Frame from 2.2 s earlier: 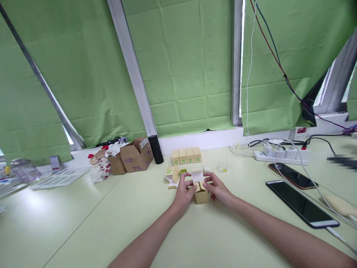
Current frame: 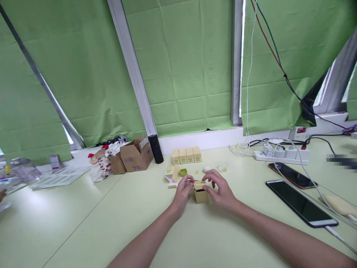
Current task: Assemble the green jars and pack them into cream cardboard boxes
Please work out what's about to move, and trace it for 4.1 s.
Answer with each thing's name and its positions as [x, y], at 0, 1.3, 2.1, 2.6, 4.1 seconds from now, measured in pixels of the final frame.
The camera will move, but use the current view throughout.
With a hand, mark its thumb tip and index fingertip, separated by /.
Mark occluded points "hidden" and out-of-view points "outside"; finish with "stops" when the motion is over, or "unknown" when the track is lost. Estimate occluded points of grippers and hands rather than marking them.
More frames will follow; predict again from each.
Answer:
small cream cardboard box: [201, 193] [200, 193] [201, 191] [202, 188] [202, 185]
left hand: [195, 182]/[193, 184] [197, 185]/[195, 184] [196, 185]/[195, 180] [194, 186]/[194, 178] [188, 189]/[191, 187]
right hand: [205, 186]/[203, 184] [208, 192]/[204, 191] [210, 189]/[205, 187] [210, 189]/[206, 180] [206, 191]/[203, 176]

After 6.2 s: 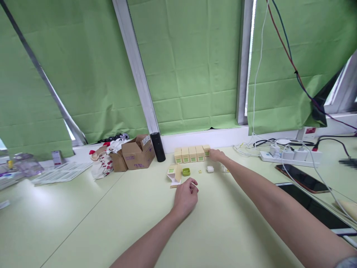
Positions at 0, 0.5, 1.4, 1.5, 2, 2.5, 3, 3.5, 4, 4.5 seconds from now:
green jar shell: [186, 171] [186, 171] [186, 171] [186, 171] [188, 171] [197, 176] [204, 182] stops
left hand: [193, 190]/[197, 187] [193, 191]/[198, 189] [182, 176]/[184, 173] [182, 175]/[184, 172] [182, 175]/[186, 174] [192, 182]/[197, 181] [199, 188]/[202, 179] [200, 189]/[200, 177] [199, 188]/[203, 178] [198, 184]/[200, 176]

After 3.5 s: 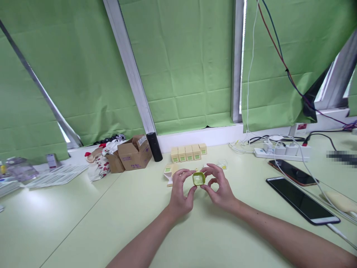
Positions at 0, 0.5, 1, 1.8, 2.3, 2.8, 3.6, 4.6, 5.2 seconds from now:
green jar shell: [199, 179] [198, 178] [198, 178] [198, 177] [198, 177] [199, 177] [189, 174] [188, 174] [193, 177]
small yellow loop insert: [197, 170] [197, 170] [197, 170] [197, 170] [197, 170] [197, 170] [197, 170] [199, 178] [202, 177]
left hand: [194, 186]/[193, 174] [192, 185]/[195, 176] [191, 182]/[193, 173] [193, 180]/[193, 178] [191, 180]/[193, 182] [193, 183]/[193, 175] [189, 180]/[187, 170] [190, 179]/[185, 169] [194, 183]/[191, 173]
right hand: [203, 184]/[207, 166] [204, 184]/[206, 169] [205, 181]/[203, 171] [203, 184]/[199, 171] [202, 183]/[199, 173] [201, 181]/[199, 174] [205, 180]/[198, 178] [206, 180]/[201, 181] [203, 177]/[201, 176]

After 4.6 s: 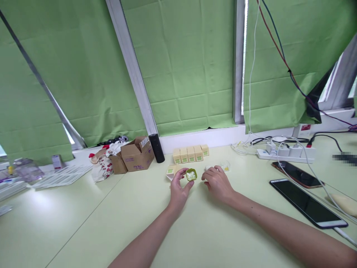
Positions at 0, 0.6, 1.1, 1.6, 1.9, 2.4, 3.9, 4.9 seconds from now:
green jar shell: [191, 175] [196, 178] [198, 179] [198, 180] [200, 182] [201, 184] [202, 186] [204, 180]
small yellow loop insert: [202, 179] [205, 178] [211, 176] [209, 178] [207, 181] [203, 182] hidden [199, 180]
left hand: [193, 180]/[188, 170] [197, 184]/[194, 174] [197, 186]/[195, 175] [198, 186]/[197, 176] [200, 189]/[200, 177] [201, 190]/[200, 178] [200, 192]/[203, 179] [196, 182]/[197, 182]
right hand: [208, 181]/[203, 182] [206, 178]/[204, 177] [210, 172]/[213, 181] [206, 180]/[208, 178] [208, 181]/[206, 180] [209, 183]/[202, 183] [209, 184]/[204, 188] [210, 185]/[204, 175]

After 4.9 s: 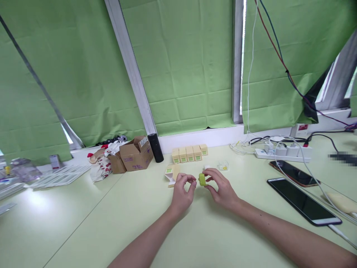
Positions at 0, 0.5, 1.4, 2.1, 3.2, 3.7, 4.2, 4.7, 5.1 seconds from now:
left hand: [195, 181]/[196, 181] [197, 182]/[198, 186] [195, 182]/[196, 187] [189, 177]/[190, 182] [196, 187]/[198, 176] [197, 186]/[197, 176] [196, 186]/[197, 176] [197, 186]/[197, 174] [195, 185]/[196, 173]
right hand: [208, 184]/[202, 174] [208, 186]/[200, 177] [207, 185]/[200, 177] [209, 184]/[202, 174] [209, 185]/[199, 182] [209, 184]/[199, 181] [211, 185]/[199, 182] [208, 184]/[199, 179] [208, 172]/[203, 178]

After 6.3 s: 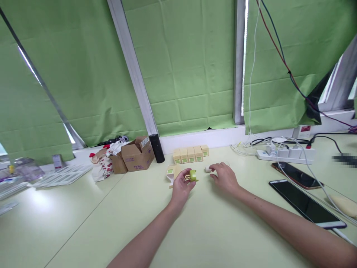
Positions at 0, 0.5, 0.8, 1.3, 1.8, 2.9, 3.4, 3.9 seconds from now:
small white inner cup: [208, 169] [208, 168] [203, 165] [206, 172] [209, 174] [204, 177] stops
left hand: [197, 181]/[191, 171] [196, 182]/[191, 170] [195, 182]/[189, 170] [196, 183]/[190, 171] [196, 183]/[191, 172] [196, 185]/[194, 173] [198, 188]/[197, 175] [199, 188]/[198, 176]
right hand: [214, 174]/[210, 171] [209, 171]/[207, 169] [203, 167]/[202, 165] [207, 172]/[205, 173] [207, 178]/[207, 173] [203, 179]/[202, 176] [201, 180]/[201, 178] [201, 179]/[202, 180]

